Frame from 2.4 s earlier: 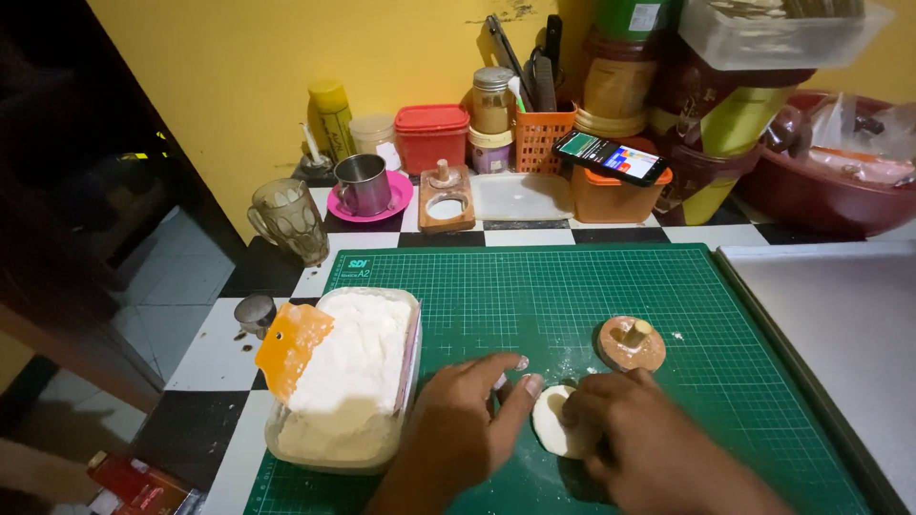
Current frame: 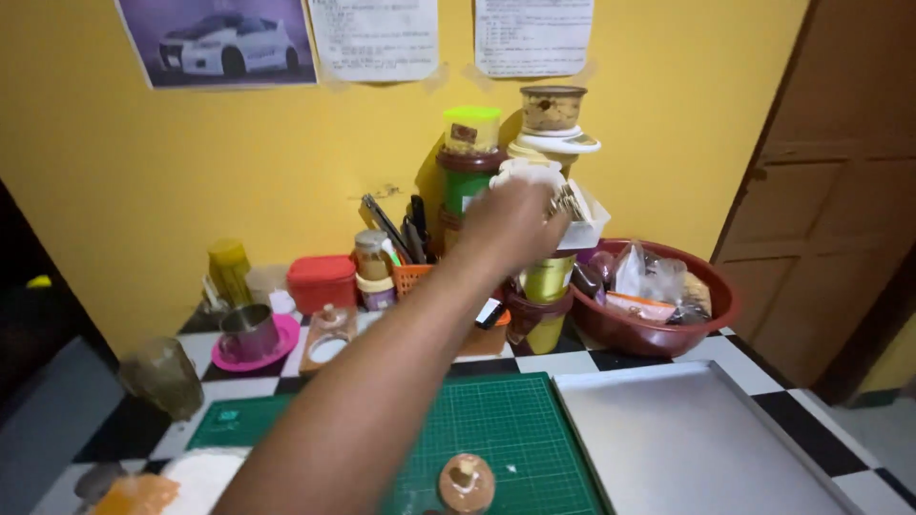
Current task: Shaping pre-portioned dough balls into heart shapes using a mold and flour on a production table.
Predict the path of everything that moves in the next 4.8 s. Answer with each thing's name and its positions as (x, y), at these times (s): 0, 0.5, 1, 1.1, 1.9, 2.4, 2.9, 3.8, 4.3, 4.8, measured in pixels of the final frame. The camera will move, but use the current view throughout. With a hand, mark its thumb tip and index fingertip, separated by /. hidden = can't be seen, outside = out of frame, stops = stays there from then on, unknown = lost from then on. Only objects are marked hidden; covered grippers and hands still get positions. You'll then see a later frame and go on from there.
round yellow paper liner: hidden hidden (544, 187) (495, 262) (331, 508) outside outside outside outside outside
left hand: (570, 213)/(552, 196) (574, 179)/(576, 171) (511, 166)/(513, 173) (454, 240)/(458, 241) outside outside outside outside outside outside

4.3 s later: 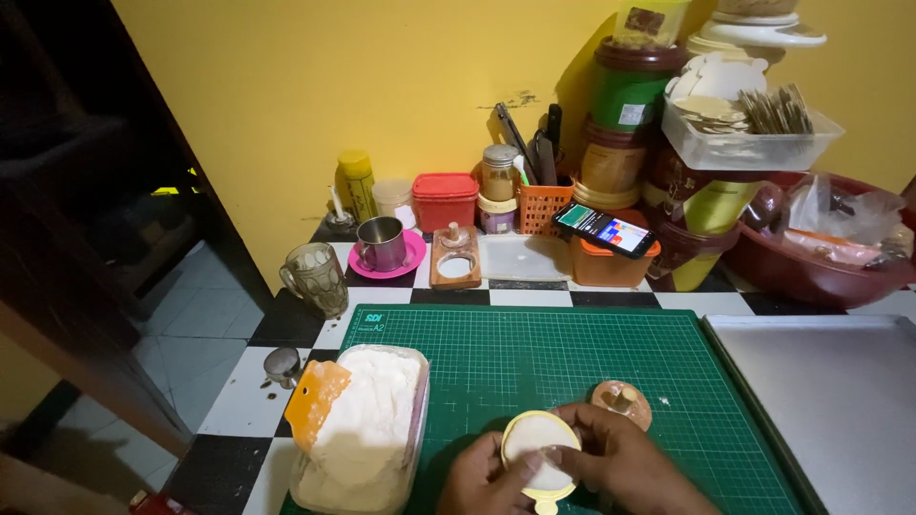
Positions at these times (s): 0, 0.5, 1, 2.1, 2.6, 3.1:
ring-shaped dough piece: (541, 451) (576, 456) outside outside hidden hidden
round yellow paper liner: (541, 456) (573, 461) outside outside hidden hidden
left hand: (534, 454)/(534, 451) (540, 461)/(538, 440) (510, 466)/(517, 437) (516, 430)/(503, 466) (466, 486)/(479, 436) unknown
right hand: (547, 452)/(539, 429) (601, 423)/(601, 457) outside outside outside (540, 466)/(536, 481)

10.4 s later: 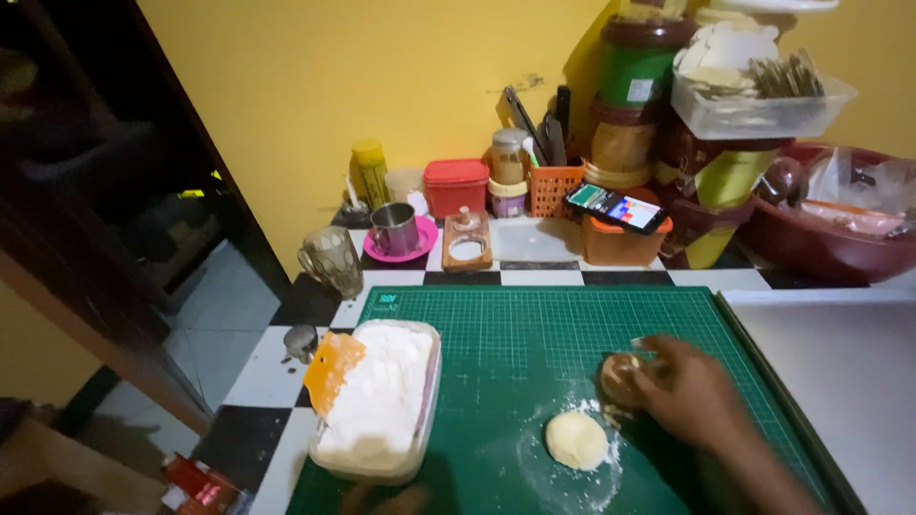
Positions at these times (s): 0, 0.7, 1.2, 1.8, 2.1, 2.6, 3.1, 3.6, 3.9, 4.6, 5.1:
round wooden press with knob: (624, 381) (573, 440) (573, 442) (570, 440) (574, 440) (575, 441) (574, 442) (575, 444) (577, 446) (575, 445) (589, 423)
left hand: outside/(483, 502) (521, 410)/(515, 360) (517, 407)/(510, 358) (524, 410)/(514, 361) (526, 414)/(519, 362) (526, 414)/(520, 362) (522, 409)/(513, 359) stops
right hand: (633, 372)/(639, 345) (572, 430)/(581, 441) (569, 435)/(578, 443) (568, 431)/(559, 421) (574, 433)/(569, 431) (579, 441)/(581, 424) (589, 450)/(567, 432) (585, 447)/(561, 423) (588, 456)/(572, 431) (581, 444)/(573, 425) (609, 420)/(591, 398)

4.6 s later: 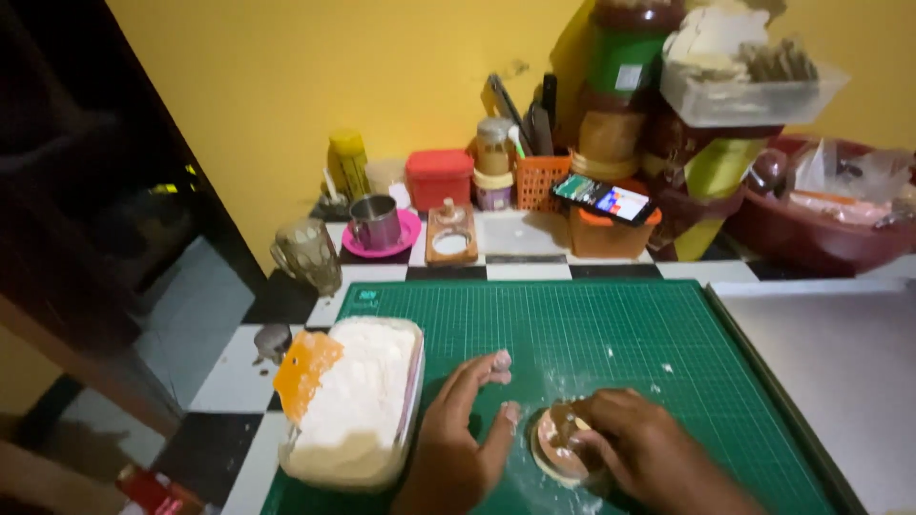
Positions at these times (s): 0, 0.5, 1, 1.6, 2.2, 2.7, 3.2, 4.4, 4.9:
round wooden press with knob: (567, 442) (581, 419) (617, 365) (617, 365) (610, 374) (561, 437) stops
round dough piece: (563, 449) (563, 449) (563, 449) (564, 415) (556, 450) stops
right hand: (573, 440)/(564, 421) (601, 415)/(582, 392) (592, 414)/(570, 386) (591, 424)/(582, 418) (615, 371)/(619, 357) (555, 436)/(559, 432) (557, 450)/(567, 440) (551, 449)/(587, 449) (560, 444)/(591, 446)

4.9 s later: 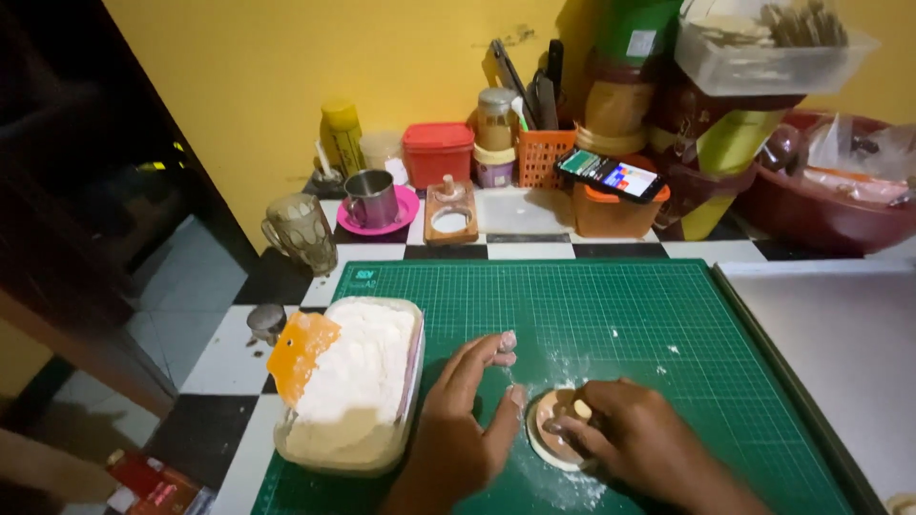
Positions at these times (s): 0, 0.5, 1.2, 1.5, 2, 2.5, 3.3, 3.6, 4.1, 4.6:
round wooden press with knob: (567, 423) (572, 411) (621, 355) stops
right hand: (563, 425)/(595, 427) (567, 414)/(573, 410) (599, 438)/(569, 432) (591, 448)/(565, 436) (586, 457)/(596, 476) (583, 442)/(592, 464) (577, 450)/(564, 437) (574, 465)/(565, 454) (576, 440)/(582, 452) (562, 432)/(560, 435)

